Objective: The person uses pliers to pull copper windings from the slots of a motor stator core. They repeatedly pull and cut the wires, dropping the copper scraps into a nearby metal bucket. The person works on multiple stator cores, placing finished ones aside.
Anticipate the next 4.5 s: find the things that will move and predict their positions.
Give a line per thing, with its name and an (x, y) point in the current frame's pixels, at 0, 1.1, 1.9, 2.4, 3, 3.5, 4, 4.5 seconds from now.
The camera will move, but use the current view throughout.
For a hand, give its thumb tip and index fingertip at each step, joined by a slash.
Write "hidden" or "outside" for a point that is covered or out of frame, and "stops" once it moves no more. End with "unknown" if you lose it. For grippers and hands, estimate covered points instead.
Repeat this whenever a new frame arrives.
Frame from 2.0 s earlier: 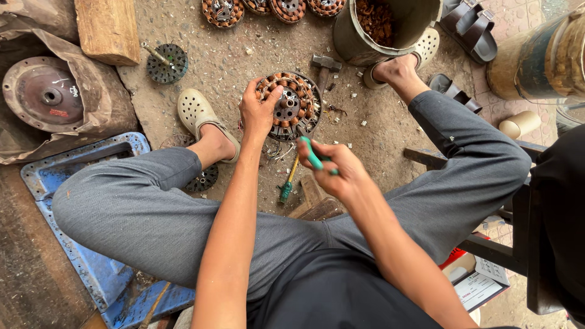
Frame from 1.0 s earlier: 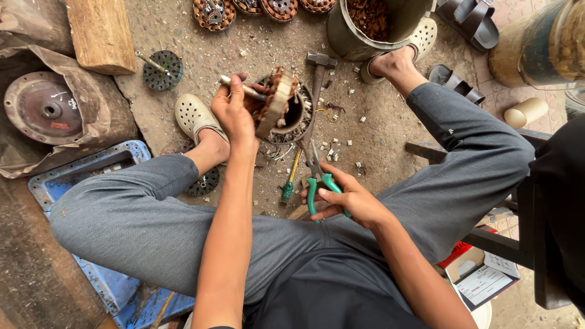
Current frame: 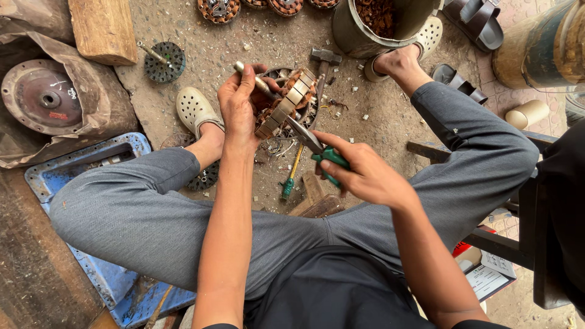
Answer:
green-handled pliers: (322, 154) (320, 163) (318, 161) (329, 178) (314, 161) (336, 177) (337, 170) (327, 153)
left hand: (245, 66)/(265, 69) (251, 65)/(269, 71) (248, 67)/(267, 71) (234, 63)/(253, 67) (244, 65)/(262, 71) (249, 66)/(265, 71) (293, 86)/(284, 84) (301, 105)/(292, 100)
right hand: (322, 166)/(310, 131) (327, 170)/(312, 146) (317, 169)/(305, 153) (329, 189)/(320, 172) (315, 174)/(303, 148) (338, 185)/(332, 166) (338, 182)/(335, 159) (328, 155)/(324, 147)

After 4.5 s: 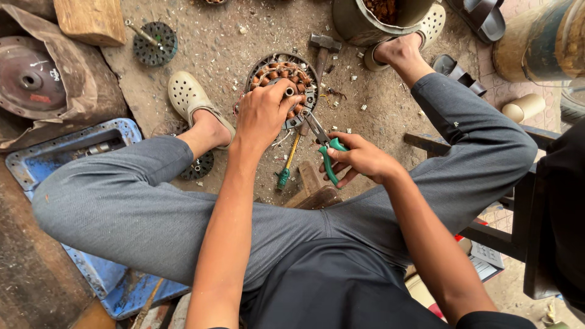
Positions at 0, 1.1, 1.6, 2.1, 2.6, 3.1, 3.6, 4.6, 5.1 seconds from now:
green-handled pliers: (326, 146) (330, 140) (322, 143) (346, 153) (346, 163) (336, 154) (328, 138) (331, 153) (339, 134)
left hand: (301, 96)/(292, 90) (296, 94)/(285, 91) (296, 92)/(284, 90) (296, 91)/(285, 87) (291, 100)/(284, 89) (288, 104)/(289, 88) (277, 64)/(258, 50) (280, 69)/(270, 62) (280, 69)/(270, 64)
right hand: (328, 148)/(323, 140) (330, 144)/(332, 149) (324, 145)/(323, 151) (350, 159)/(345, 147) (345, 172)/(345, 149) (338, 170)/(335, 140) (332, 149)/(335, 121) (328, 150)/(318, 159) (341, 145)/(349, 113)

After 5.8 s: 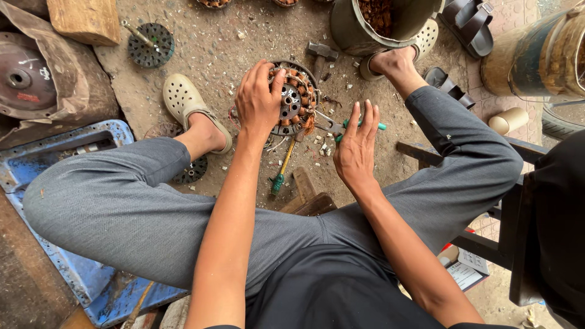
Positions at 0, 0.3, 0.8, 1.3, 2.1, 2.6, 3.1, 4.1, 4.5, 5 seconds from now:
green-handled pliers: (341, 129) (335, 129) (325, 142) (315, 155) (319, 137) (330, 154) (337, 157) (383, 179) (392, 183) (359, 169)
tangled copper wire bundle: (309, 123) (308, 122) (315, 109) (312, 114) (311, 110) (319, 125) (328, 117) (375, 148) (377, 149) (381, 127)
left hand: (281, 71)/(269, 66) (281, 72)/(269, 68) (280, 72)/(268, 68) (287, 69)/(275, 67) (287, 63)/(276, 60) (236, 50)/(242, 46) (329, 132)/(324, 124) (368, 141)/(371, 130) (333, 141)/(342, 128) (382, 136)/(390, 123)
right hand: (345, 137)/(359, 104) (339, 138)/(344, 110) (315, 146)/(317, 162) (324, 139)/(310, 160) (308, 141)/(319, 154) (334, 146)/(322, 166) (340, 147)/(324, 170) (402, 171)/(391, 209) (409, 178)/(396, 214) (352, 175)/(338, 175)

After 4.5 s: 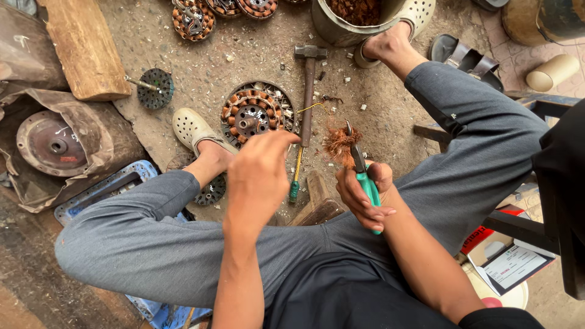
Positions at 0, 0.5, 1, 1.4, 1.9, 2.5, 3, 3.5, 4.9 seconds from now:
green-handled pliers: (362, 174) (346, 163) (352, 165) (321, 184) (274, 173) (276, 173) (273, 174) (279, 169) (290, 162)
tangled copper wire bundle: (341, 143) (343, 120) outside hidden hidden hidden hidden hidden hidden
left hand: (290, 144)/(293, 131) (344, 128)/(347, 114) outside (197, 83)/(198, 76) (228, 96)/(225, 92) (245, 98)/(230, 91) stops
right hand: (379, 165)/(372, 204) (338, 170)/(330, 172) (342, 166)/(334, 156) (322, 206)/(308, 179) (278, 179)/(264, 179) (273, 175)/(266, 183) (273, 177)/(262, 179) (278, 171)/(269, 178) (291, 166)/(290, 170)

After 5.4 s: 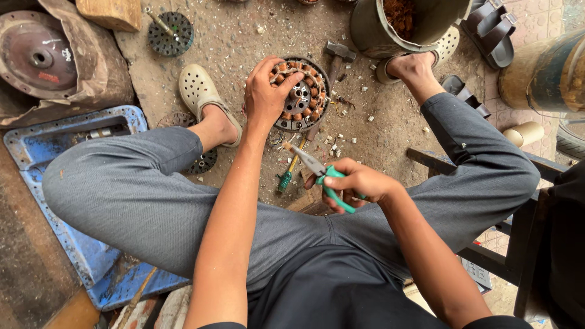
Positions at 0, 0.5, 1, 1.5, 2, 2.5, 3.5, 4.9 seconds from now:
green-handled pliers: (324, 174) (337, 149) (339, 144) (341, 134) (324, 174) (326, 154) (343, 143) (333, 134)
right hand: (325, 179)/(317, 186) (335, 159)/(340, 160) (337, 157)/(346, 124) (354, 145)/(351, 120) (320, 184)/(321, 187) (324, 155)/(309, 167) (342, 152)/(347, 151) (327, 138)/(334, 132)

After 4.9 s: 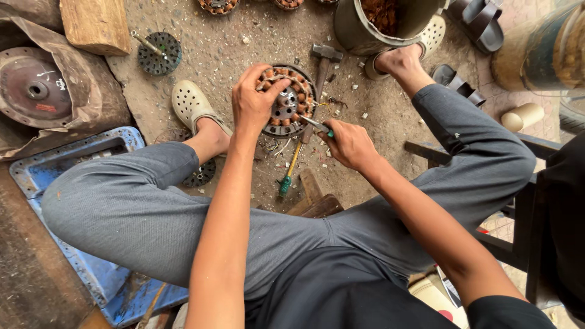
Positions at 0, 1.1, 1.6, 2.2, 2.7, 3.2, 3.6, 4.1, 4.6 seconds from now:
green-handled pliers: (325, 130) (333, 131) (326, 141) (325, 138) (326, 139) (328, 141) (324, 141) (321, 146) (324, 141)
left hand: (289, 80)/(270, 67) (286, 77)/(267, 66) (285, 78)/(267, 67) (277, 83)/(249, 77) (287, 75)/(262, 64) (290, 75)/(269, 65) (291, 77)/(272, 67) (290, 74)/(269, 62) (287, 72)/(266, 61)
right hand: (320, 134)/(327, 127) (321, 145)/(337, 150) (319, 160)/(341, 123) (336, 151)/(338, 139) (339, 166)/(339, 150) (344, 171)/(331, 158) (339, 175)/(323, 157) (322, 164)/(317, 161) (317, 167)/(326, 160)

